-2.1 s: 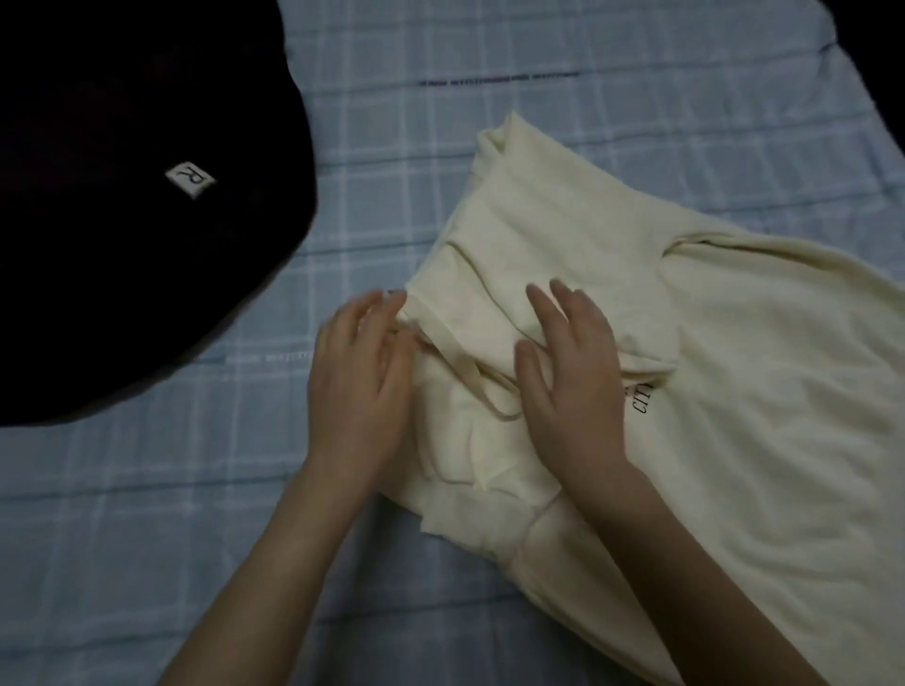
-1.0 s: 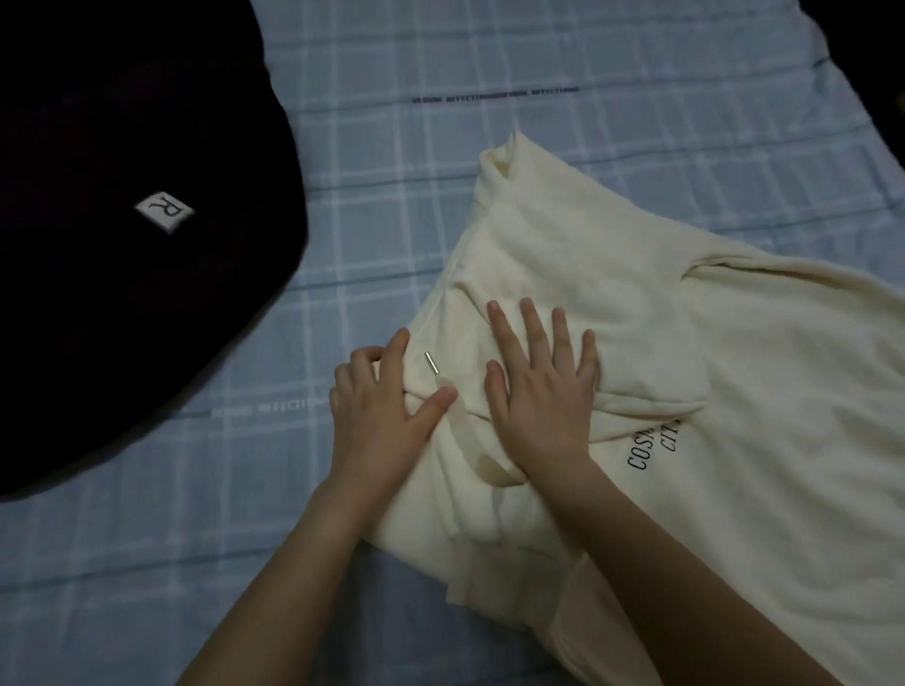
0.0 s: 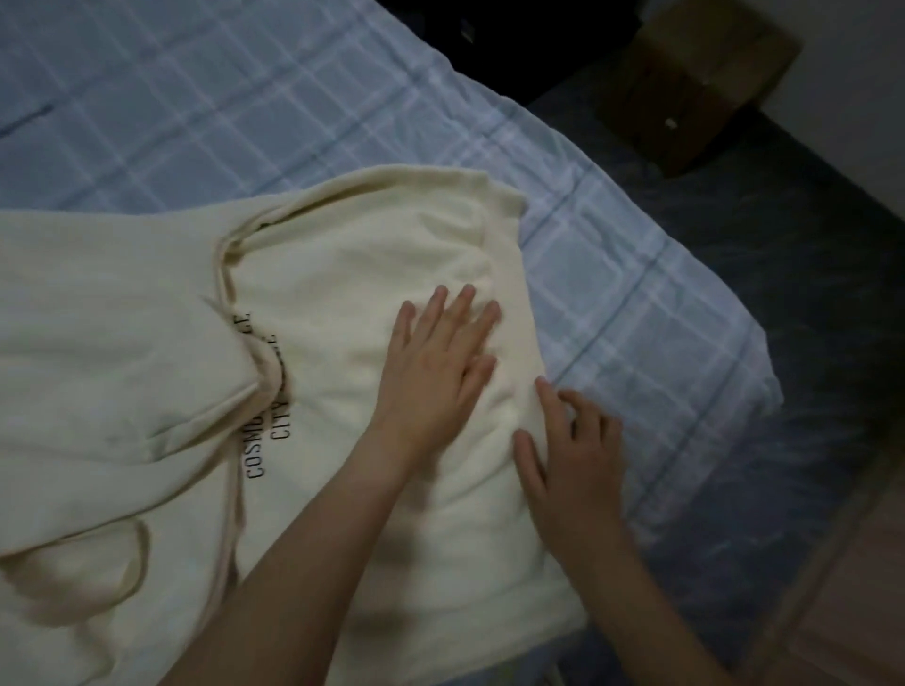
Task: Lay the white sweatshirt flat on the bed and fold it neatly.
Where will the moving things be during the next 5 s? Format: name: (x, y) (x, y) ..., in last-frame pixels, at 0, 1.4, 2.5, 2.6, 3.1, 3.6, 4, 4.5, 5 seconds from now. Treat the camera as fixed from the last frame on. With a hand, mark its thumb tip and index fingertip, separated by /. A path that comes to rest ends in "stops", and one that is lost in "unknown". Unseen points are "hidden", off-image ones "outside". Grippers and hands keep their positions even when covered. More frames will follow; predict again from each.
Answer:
white hooded sweatshirt: (269, 431) (280, 443) (164, 460) (156, 456) (148, 454) (148, 454) (173, 452) (116, 435) (116, 435)
left hand: (487, 356)/(489, 306) (499, 344)/(491, 301) outside outside (134, 272)/(145, 215) (163, 195)/(157, 162) (224, 176)/(217, 165) (82, 365)/(97, 311) (52, 546)/(65, 477)
right hand: (522, 432)/(545, 390) (535, 502)/(525, 454) outside outside (146, 403)/(206, 335) (176, 420)/(251, 371) (174, 473)/(230, 404) (150, 404)/(170, 345) (142, 573)/(155, 496)

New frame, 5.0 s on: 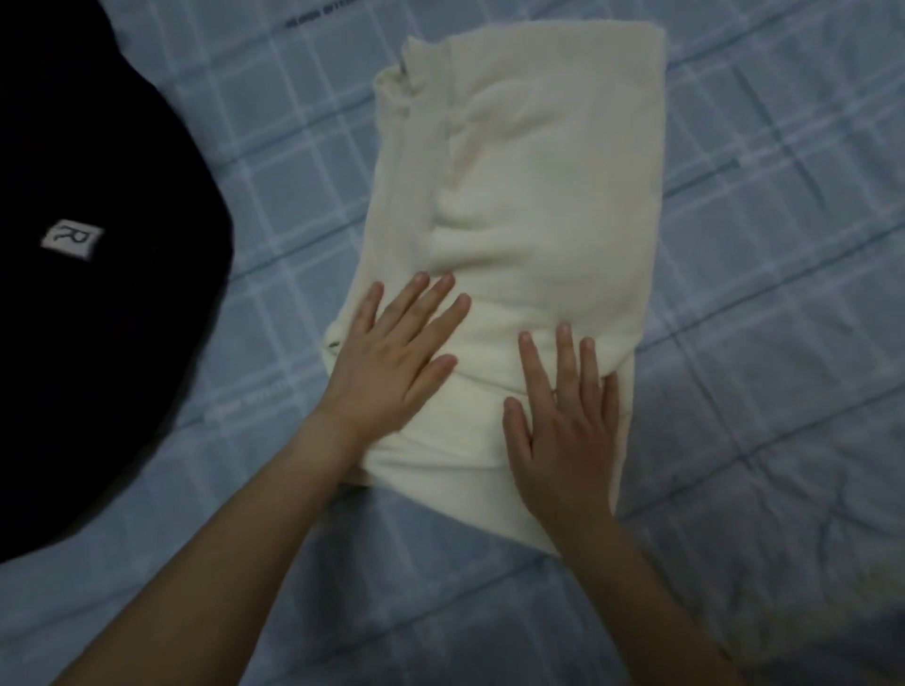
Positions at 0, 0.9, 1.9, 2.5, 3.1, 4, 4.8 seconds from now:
white hooded sweatshirt: (509, 276) (539, 381) (607, 403) (572, 310) (565, 309) (563, 304) (566, 315)
left hand: (450, 352)/(459, 299) (435, 577)/(399, 492) (483, 395)/(418, 324) (472, 261)/(430, 223) (462, 256)/(416, 217) (506, 301)/(478, 244) (613, 336)/(603, 268)
right hand: (516, 400)/(531, 340) (630, 600)/(646, 516) (808, 394)/(865, 302) (675, 241)/(719, 179) (693, 227)/(702, 188) (720, 342)/(722, 286) (754, 341)/(768, 261)

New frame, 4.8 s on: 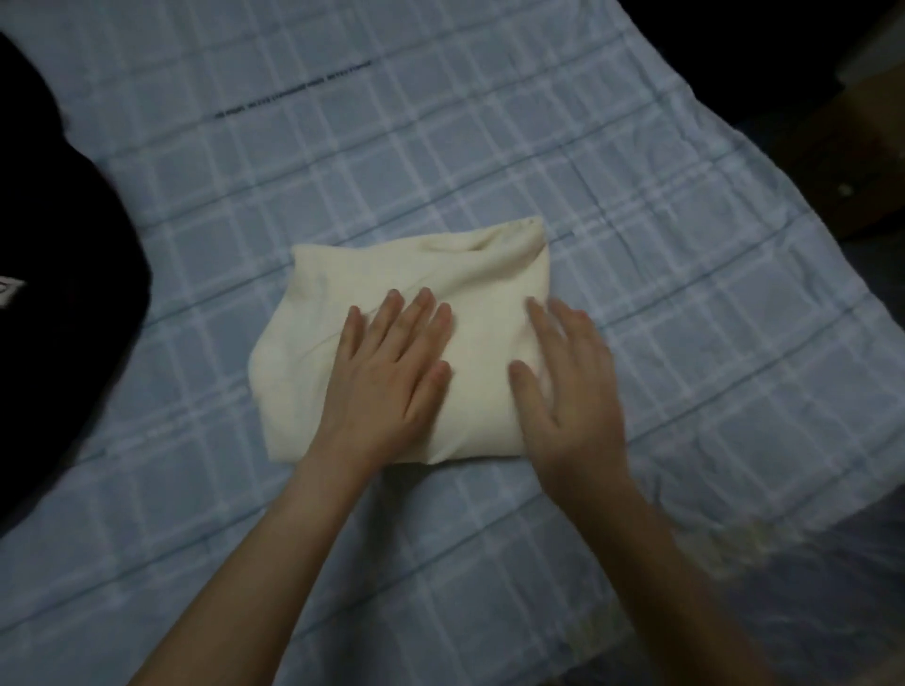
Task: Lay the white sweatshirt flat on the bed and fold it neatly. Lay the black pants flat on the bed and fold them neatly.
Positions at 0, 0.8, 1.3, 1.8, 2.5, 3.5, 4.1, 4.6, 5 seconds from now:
white hooded sweatshirt: (410, 347) (417, 351) (434, 507) hidden outside (630, 168) (598, 174) stops
left hand: (442, 362)/(443, 310) (313, 352)/(285, 316) (222, 547)/(208, 438) unknown
right hand: (517, 361)/(534, 304) (487, 336)/(523, 284) (572, 507)/(604, 412) unknown

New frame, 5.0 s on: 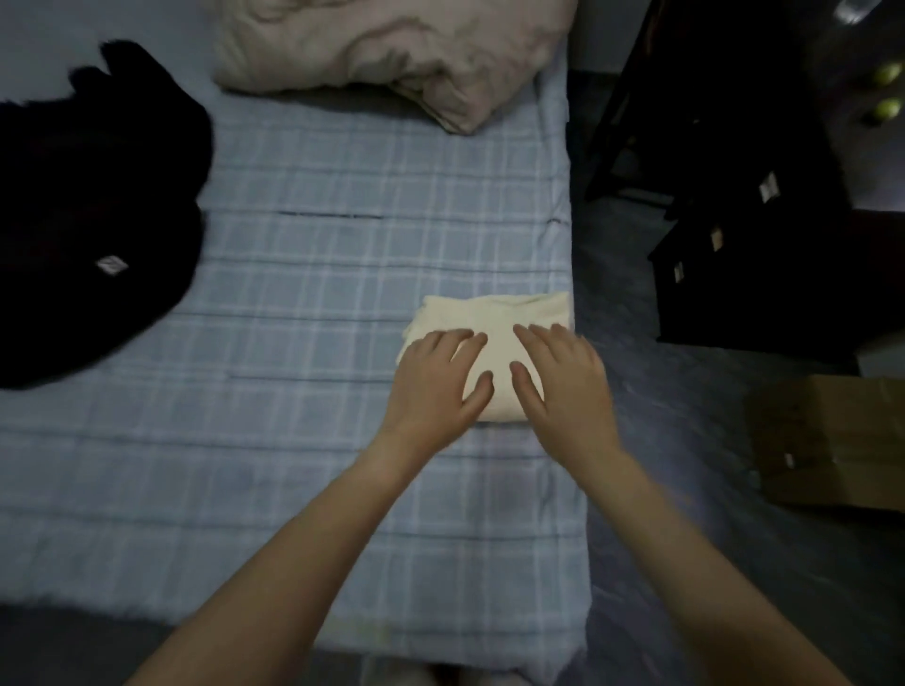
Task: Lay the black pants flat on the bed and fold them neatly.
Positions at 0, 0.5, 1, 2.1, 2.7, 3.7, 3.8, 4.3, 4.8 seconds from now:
black pants with R patch: (85, 290) (85, 290) (85, 290) (85, 290) (85, 290) (85, 290) (85, 290) (71, 308) outside
left hand: (484, 373)/(476, 342) outside/(403, 656) outside outside outside outside outside outside outside
right hand: (516, 361)/(519, 333) outside/(502, 624) outside outside outside outside (6, 272)/(28, 228) outside outside

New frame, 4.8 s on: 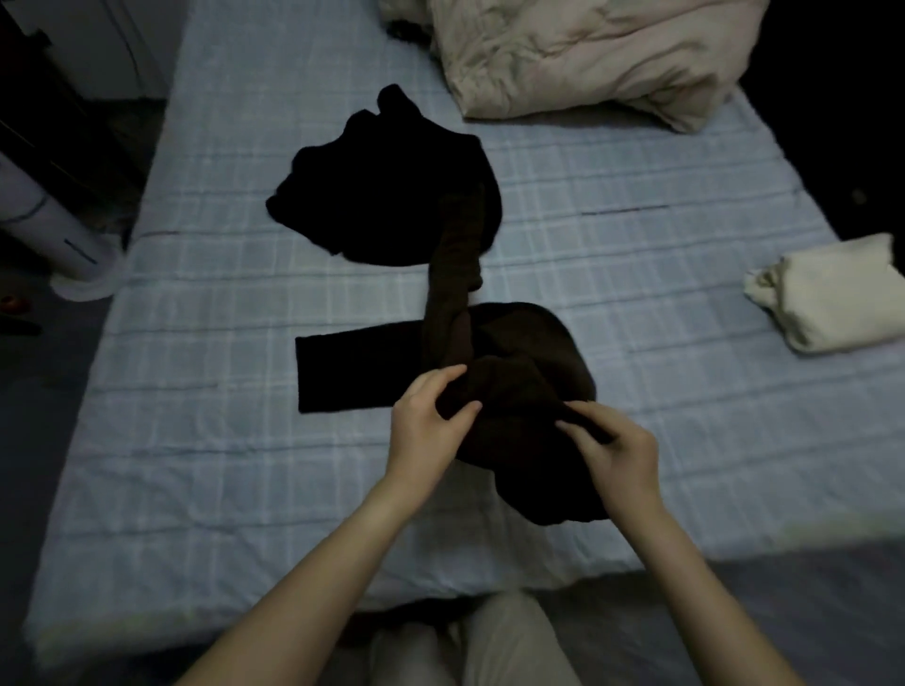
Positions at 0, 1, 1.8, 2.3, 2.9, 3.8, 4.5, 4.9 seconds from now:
black pants with R patch: (495, 396) (710, 439) (606, 396) (569, 418) (534, 424) (519, 455) (519, 441) (519, 441)
left hand: (477, 404)/(464, 368) (789, 521)/(769, 485) (546, 359)/(521, 338) (489, 430)/(467, 411) (417, 397)/(390, 375) (326, 491)/(298, 473) (392, 461)/(383, 433) (464, 473)/(460, 441)
right hand: (561, 429)/(559, 408) (856, 460)/(841, 442) (579, 400)/(569, 377) (537, 454)/(528, 410) (532, 478)/(513, 445) (464, 460)/(450, 446) (437, 483)/(425, 455) (527, 482)/(519, 450)

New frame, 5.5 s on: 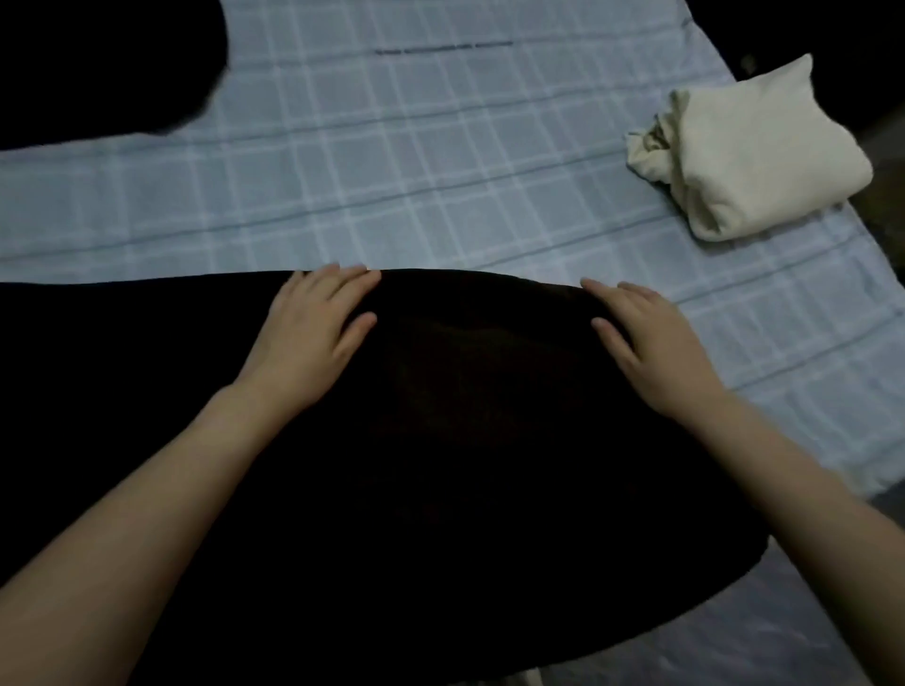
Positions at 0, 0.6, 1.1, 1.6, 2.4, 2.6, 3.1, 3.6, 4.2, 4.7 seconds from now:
black pants with R patch: (339, 467) (455, 383) (428, 419) (380, 469) (376, 499) (374, 492) (392, 493) stops
left hand: (366, 316)/(368, 279) (417, 193)/(408, 194) (350, 262)/(347, 245) (346, 406)/(345, 377) (348, 659)/(346, 621) (351, 662)/(342, 629) (426, 507)/(409, 437) (419, 488)/(407, 429) outside outside
right hand: (596, 321)/(589, 287) (623, 205)/(617, 184) (606, 259)/(600, 228) (645, 394)/(645, 358) (709, 594)/(694, 548) (683, 599)/(678, 556) (493, 496)/(486, 422) (472, 481)/(465, 424) (65, 551)/(69, 472) outside/(17, 603)

